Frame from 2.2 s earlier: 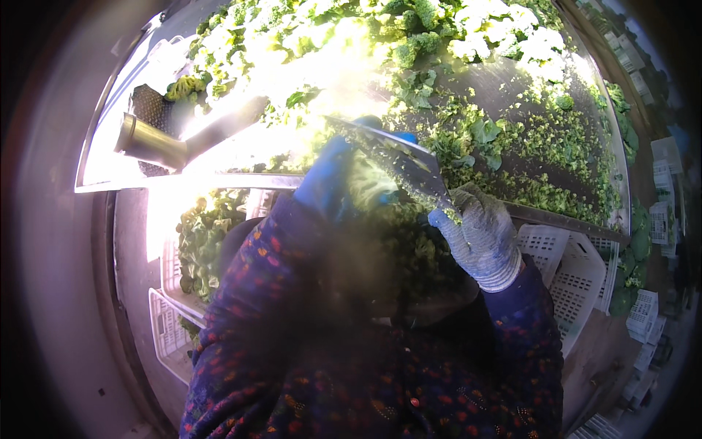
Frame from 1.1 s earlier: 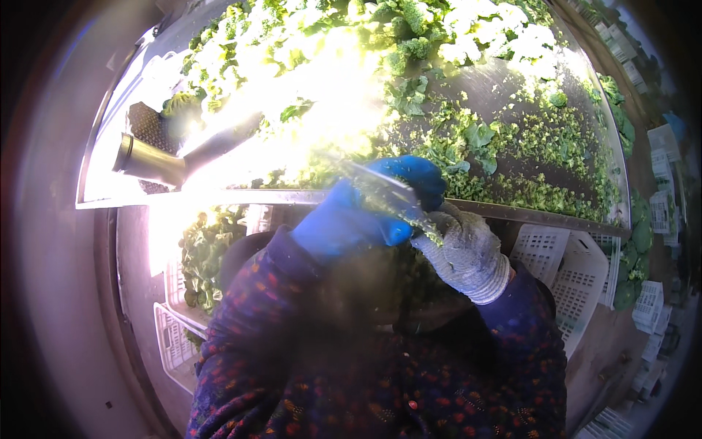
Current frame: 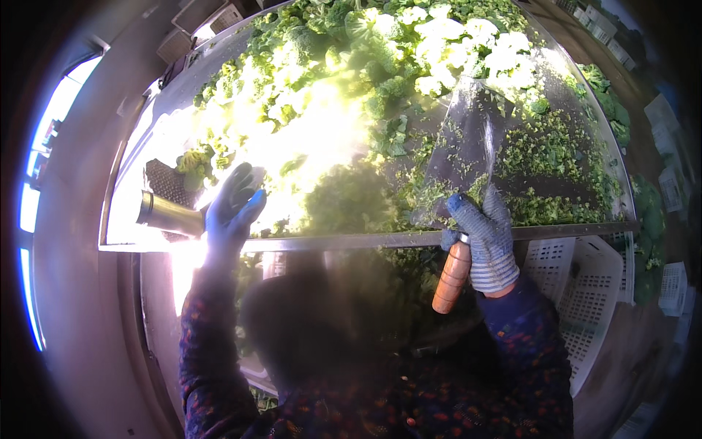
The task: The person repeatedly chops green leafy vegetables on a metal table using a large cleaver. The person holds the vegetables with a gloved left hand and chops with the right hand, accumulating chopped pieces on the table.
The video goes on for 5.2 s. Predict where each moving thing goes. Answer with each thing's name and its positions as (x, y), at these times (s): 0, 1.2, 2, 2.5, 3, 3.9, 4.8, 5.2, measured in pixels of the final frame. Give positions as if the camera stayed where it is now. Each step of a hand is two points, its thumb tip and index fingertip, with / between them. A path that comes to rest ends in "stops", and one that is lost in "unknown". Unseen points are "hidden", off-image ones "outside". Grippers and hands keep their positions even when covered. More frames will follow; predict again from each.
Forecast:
large steel cleaver with wooden handle: (463, 165) (393, 205) (375, 210) (403, 209) (360, 223) (381, 217) (432, 187) (410, 198)
broccoli piece: hidden (350, 207) (354, 220) (334, 208) (337, 213) hidden hidden hidden
broccoli piece: hidden hidden hidden hidden hidden hidden (344, 129) (364, 187)
left hand: (260, 199)/(248, 170) (357, 210)/(347, 165) (347, 193)/(347, 180) (297, 178)/(339, 173) (306, 183)/(353, 173) (324, 130)/(310, 111) (349, 135)/(346, 123) (363, 205)/(362, 173)
right hand: (454, 198)/(456, 181) (396, 247)/(396, 222) (380, 259)/(381, 227) (417, 257)/(411, 237) (389, 277)/(385, 255) (398, 263)/(400, 252) (430, 225)/(427, 208) (413, 238)/(413, 215)

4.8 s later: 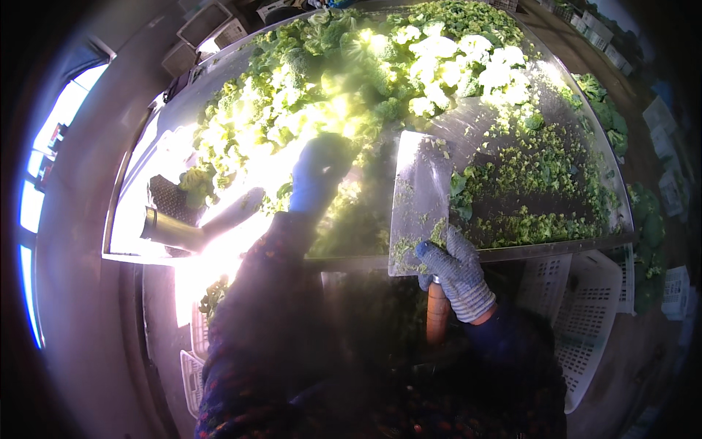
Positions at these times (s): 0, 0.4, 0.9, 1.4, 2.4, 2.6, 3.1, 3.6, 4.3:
large steel cleaver with wooden handle: (421, 211) (399, 222) (384, 227) (379, 233) (396, 236) (388, 240) (399, 214) (395, 206) (377, 238)
broccoli piece: (338, 154) (354, 212) (341, 227) (339, 233) (301, 239) hidden hidden hidden hidden
broccoli piece: hidden hidden hidden hidden hidden hidden hidden (312, 157) (341, 227)
left hand: (343, 159)/(339, 147) (354, 230)/(352, 199) (347, 220)/(345, 191) (318, 191)/(351, 184) (256, 208)/(293, 201) (224, 275)/(227, 265) (320, 132)/(306, 119) (305, 171)/(307, 144) (345, 215)/(347, 191)
right hand: (418, 248)/(416, 231) (402, 261)/(402, 239) (393, 267)/(392, 249) (387, 274)/(386, 257) (404, 282)/(402, 266) (395, 281)/(397, 272) (400, 258)/(400, 237) (394, 249)/(394, 231) (386, 273)/(384, 253)

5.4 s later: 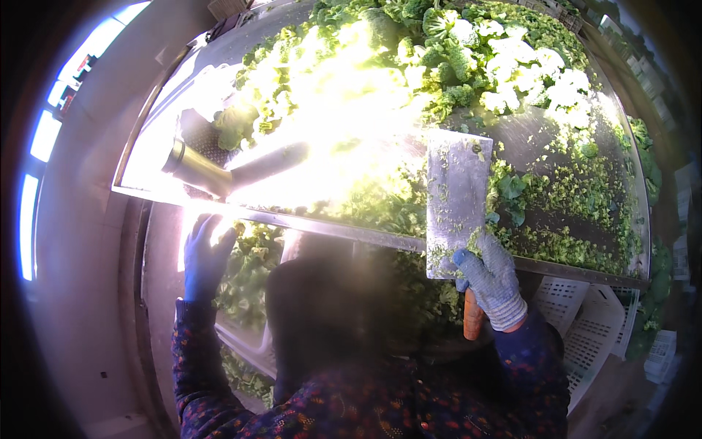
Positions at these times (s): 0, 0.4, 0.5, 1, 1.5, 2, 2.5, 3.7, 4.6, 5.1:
large steel cleaver with wooden handle: (456, 209) (455, 206) (452, 206) (449, 212) (457, 213) (440, 221) (438, 223) (471, 215) (471, 208) (463, 204)
broccoli piece: hidden hidden (330, 74) (326, 103) (416, 183) (399, 191) (407, 210) (386, 195) (377, 189) hidden
left hand: (230, 224)/(222, 209) (346, 77)/(334, 76) (353, 84)/(341, 86) (347, 117)/(348, 103) (409, 190)/(414, 159) (399, 187)/(401, 150) (415, 207)/(400, 157) (382, 152)/(400, 153) (380, 176)/(389, 153) (263, 160)/(253, 141)
right hand: (459, 254)/(459, 226) (453, 256)/(457, 239) (452, 258)/(459, 249) (453, 256)/(451, 247) (457, 256)/(457, 239) (441, 262)/(442, 243) (434, 270)/(437, 248) (469, 264)/(466, 242) (466, 261)/(466, 248) (459, 251)/(459, 242)

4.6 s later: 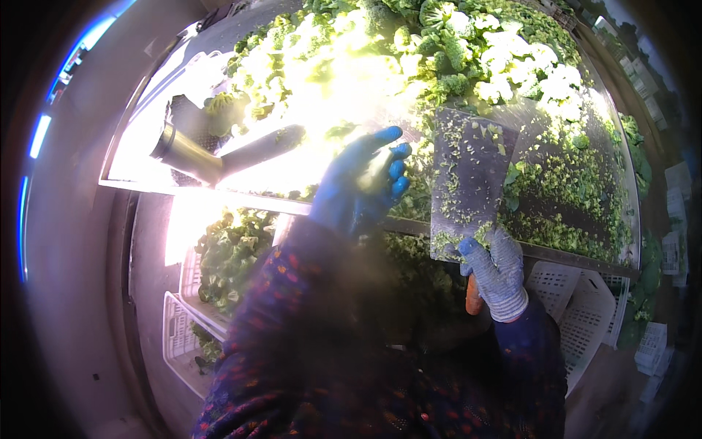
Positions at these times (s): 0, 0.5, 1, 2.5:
large steel cleaver with wooden handle: (469, 190) (461, 187) stops
broccoli piece: hidden hidden (319, 84) (413, 193)
left hand: (379, 156)/(388, 134) (255, 144)/(246, 125) (330, 96)/(328, 83) (421, 168)/(439, 151)

